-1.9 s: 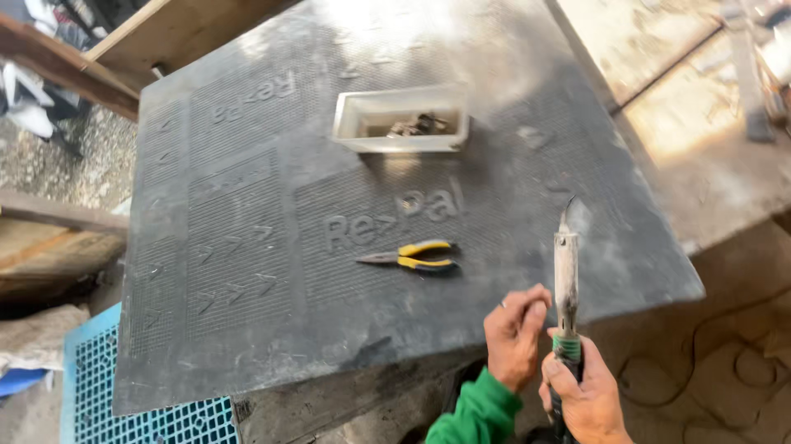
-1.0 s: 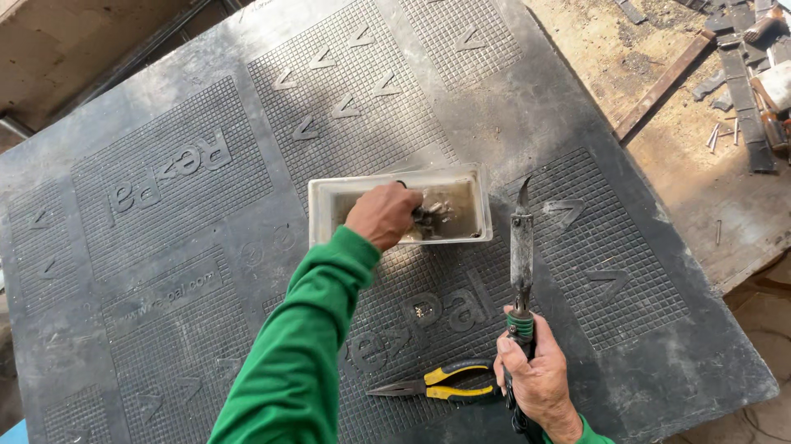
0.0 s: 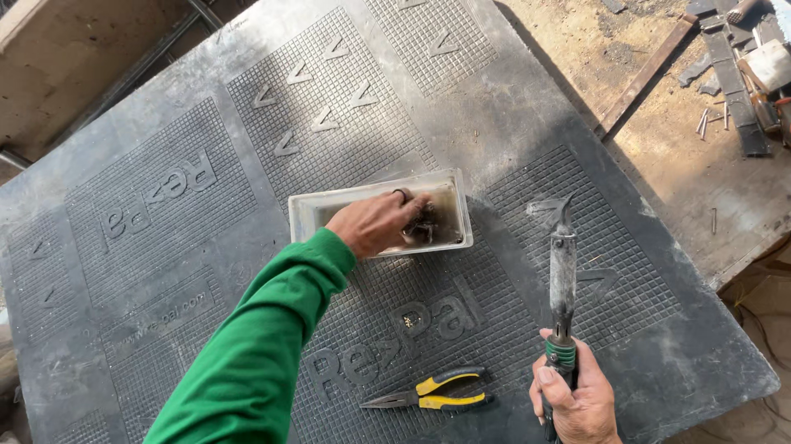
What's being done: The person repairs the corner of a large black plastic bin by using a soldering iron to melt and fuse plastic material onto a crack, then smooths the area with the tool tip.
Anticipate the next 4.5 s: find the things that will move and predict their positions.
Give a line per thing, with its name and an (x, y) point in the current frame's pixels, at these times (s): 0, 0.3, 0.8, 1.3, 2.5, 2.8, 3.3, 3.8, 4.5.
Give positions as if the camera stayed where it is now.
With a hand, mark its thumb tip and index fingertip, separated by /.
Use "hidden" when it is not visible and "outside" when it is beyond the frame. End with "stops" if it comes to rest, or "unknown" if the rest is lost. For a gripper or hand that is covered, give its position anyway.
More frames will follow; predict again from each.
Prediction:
soldering iron with green and black handle: (562, 318) (574, 324) (594, 339) (643, 355) outside outside outside (600, 405) (598, 410)
bunch of grey plastic scraps: (420, 226) (422, 223) (420, 198) (478, 291) hidden hidden hidden (688, 286) (682, 294)
left hand: (407, 234)/(427, 192) (417, 218)/(421, 208) (406, 199)/(401, 196) (500, 308)/(507, 274) (589, 360)/(599, 355) (598, 393)/(599, 383) (637, 425)/(646, 411) (747, 290)/(769, 278) (741, 301)/(756, 290)
right hand: (542, 369)/(546, 333) (553, 373)/(558, 338) (576, 392)/(576, 353) (624, 403)/(615, 365) outside outside outside outside/(583, 414) outside/(582, 419)

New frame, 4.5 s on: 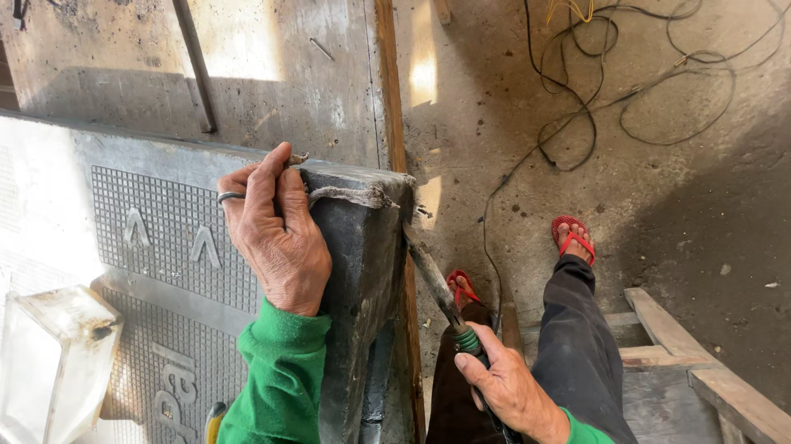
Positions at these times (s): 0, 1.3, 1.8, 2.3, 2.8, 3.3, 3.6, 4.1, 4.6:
soldering iron with green and black handle: (451, 313) (446, 313) (454, 331) (452, 304) (445, 314) (447, 322) (451, 308) (445, 309) (441, 308)
right hand: (461, 358)/(454, 331) (452, 356)/(447, 332) (459, 379)/(460, 347) (452, 347)/(461, 317) (451, 356)/(445, 332) (453, 368)/(455, 338) (454, 350)/(462, 320) (443, 349)/(446, 325) (440, 347)/(440, 327)

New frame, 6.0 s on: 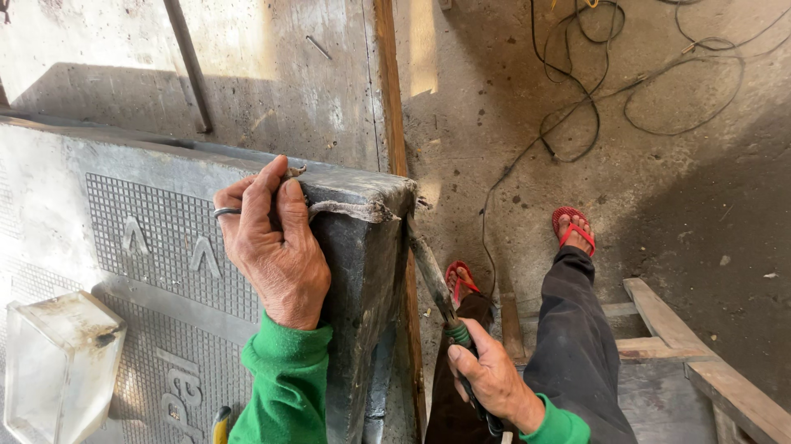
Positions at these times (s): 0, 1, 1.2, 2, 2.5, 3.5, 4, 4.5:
soldering iron with green and black handle: (444, 306) (511, 217) (517, 200) (507, 181) (525, 165) (536, 199) (540, 161) (544, 178)
bunch of grey plastic scraps: (310, 201) (298, 172) (297, 174) (279, 171) (313, 166) stops
left hand: (292, 184)/(283, 159) (272, 148)/(260, 126) (272, 152)/(260, 128) (269, 174)/(236, 156) (368, 169)/(336, 149) (363, 163)/(331, 139) (364, 165)/(331, 143) (365, 170)/(332, 146)
right hand: (452, 346)/(440, 332) (551, 247)/(546, 259) (559, 219)/(553, 233) (544, 197)/(559, 215) (570, 171)/(577, 188) (569, 211)/(559, 230) (574, 171)/(582, 189) (582, 186)/(573, 206)

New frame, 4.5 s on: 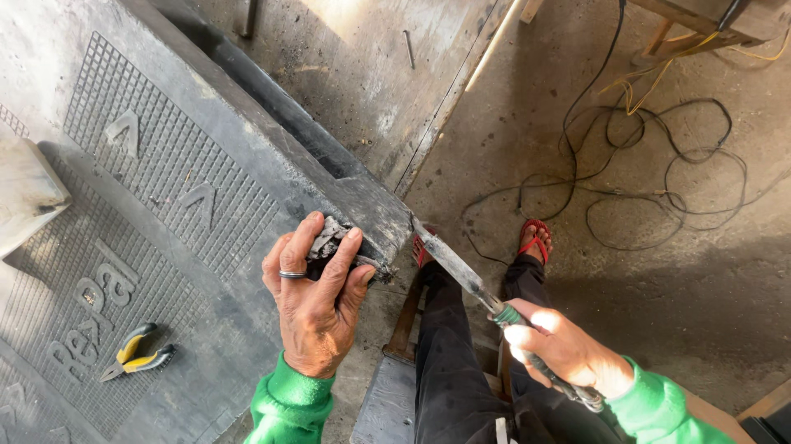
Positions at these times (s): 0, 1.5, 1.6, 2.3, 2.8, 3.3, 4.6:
soldering iron with green and black handle: (489, 301) (496, 291) (481, 302) (412, 323) (418, 316) (440, 314) (364, 323)
left hand: (373, 272)/(356, 236) (370, 270)/(353, 235) (369, 271)/(352, 235) (364, 279)/(350, 239) (358, 278)/(348, 241) stops
right hand: (508, 331)/(494, 331) (512, 323)/(512, 326) (504, 338)/(493, 333) (414, 361)/(401, 342) (416, 358)/(408, 333) (448, 354)/(433, 335) (358, 365)/(351, 344)

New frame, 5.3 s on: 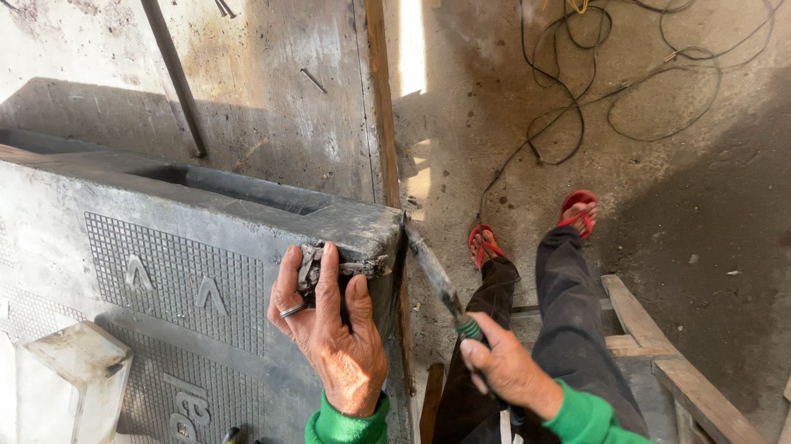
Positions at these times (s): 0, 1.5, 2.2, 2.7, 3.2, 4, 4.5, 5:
soldering iron with green and black handle: (454, 306) (472, 316) (423, 307) (424, 305) (425, 312) (436, 309) stops
bunch of grey plastic scraps: (315, 266) hidden (327, 344) stops
left hand: (361, 280)/(331, 250) (436, 385)/(445, 361) (299, 339)/(304, 324) stops
right hand: (466, 345)/(452, 327) (487, 360)/(472, 330) (430, 343)/(419, 329) (432, 341)/(418, 326) (434, 347)/(421, 329) (439, 345)/(437, 322) (436, 355)/(442, 317) (439, 348)/(436, 319)

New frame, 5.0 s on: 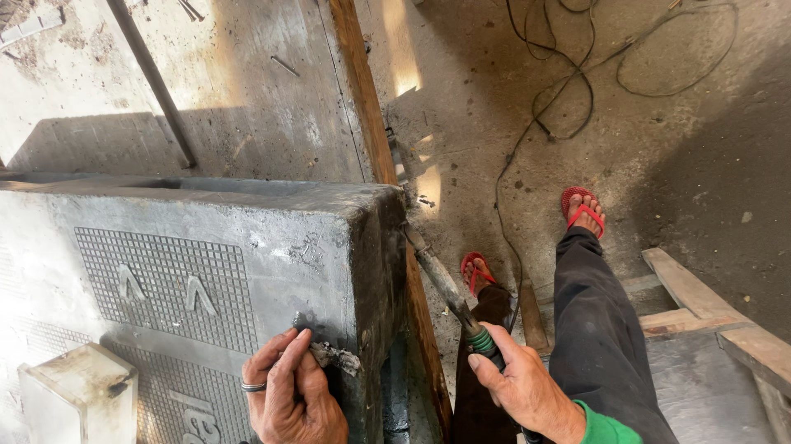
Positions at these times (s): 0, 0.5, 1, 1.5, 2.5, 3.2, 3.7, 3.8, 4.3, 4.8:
soldering iron with green and black handle: (465, 316) (459, 333) (469, 313) (457, 326) (456, 320) (463, 318) (468, 330) (462, 318) (449, 320) (453, 326)
right hand: (473, 358)/(468, 327) (474, 378)/(462, 352) (478, 354)/(473, 324) (476, 362)/(455, 351) (468, 361)/(457, 349) (474, 360)/(472, 334) (484, 370)/(474, 366) (475, 355)/(467, 355) (463, 357)/(453, 357) (478, 359)/(465, 362)

